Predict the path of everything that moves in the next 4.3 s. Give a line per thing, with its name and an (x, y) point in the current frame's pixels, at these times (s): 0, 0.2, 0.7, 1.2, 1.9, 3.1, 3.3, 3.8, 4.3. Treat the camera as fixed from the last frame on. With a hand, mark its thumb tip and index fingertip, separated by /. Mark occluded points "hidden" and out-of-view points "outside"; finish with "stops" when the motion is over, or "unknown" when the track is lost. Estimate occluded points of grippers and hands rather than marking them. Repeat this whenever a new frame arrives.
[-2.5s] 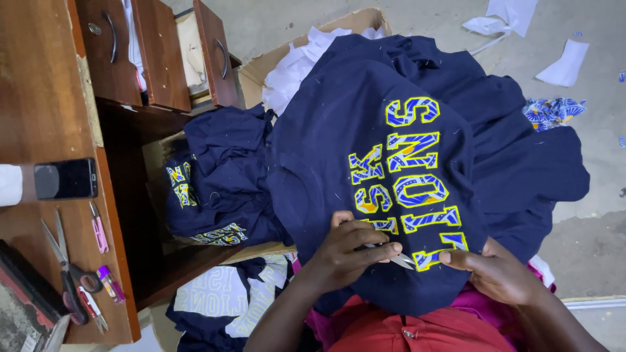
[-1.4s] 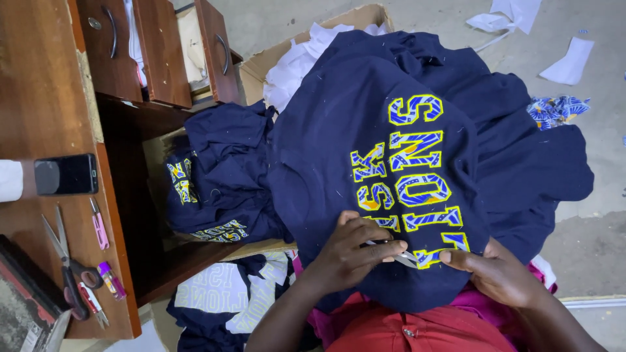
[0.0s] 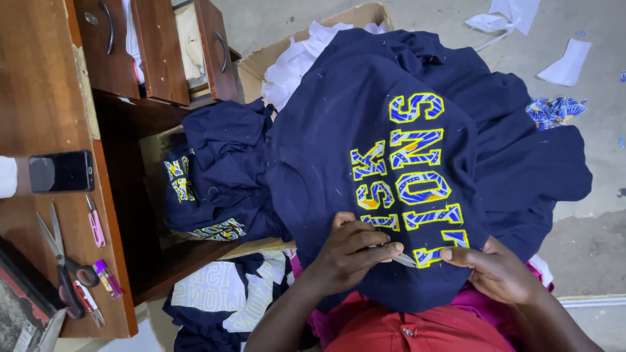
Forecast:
navy ISK LIONS sweatshirt: (388, 166) (388, 166) (389, 165) (389, 165) (389, 164) (390, 164) (381, 163) (374, 129) (377, 133)
small metal thread snips: (397, 255) (396, 255) (396, 255) (400, 255) (402, 254) (391, 248) (370, 271) (337, 221) (350, 231)
left hand: (389, 251)/(400, 248) (385, 250)/(399, 248) (388, 251)/(399, 247) (390, 250)/(403, 248) (387, 248)/(405, 247) (393, 259)/(389, 241) (381, 280)/(365, 258) (346, 235)/(327, 219) (356, 244)/(337, 230)
right hand: (440, 251)/(424, 227) (440, 250)/(424, 227) (440, 250)/(423, 226) (440, 250)/(423, 228) (441, 249)/(425, 222) (432, 256)/(425, 230) (406, 248)/(403, 224) (388, 214)/(384, 211) (400, 211)/(391, 205)

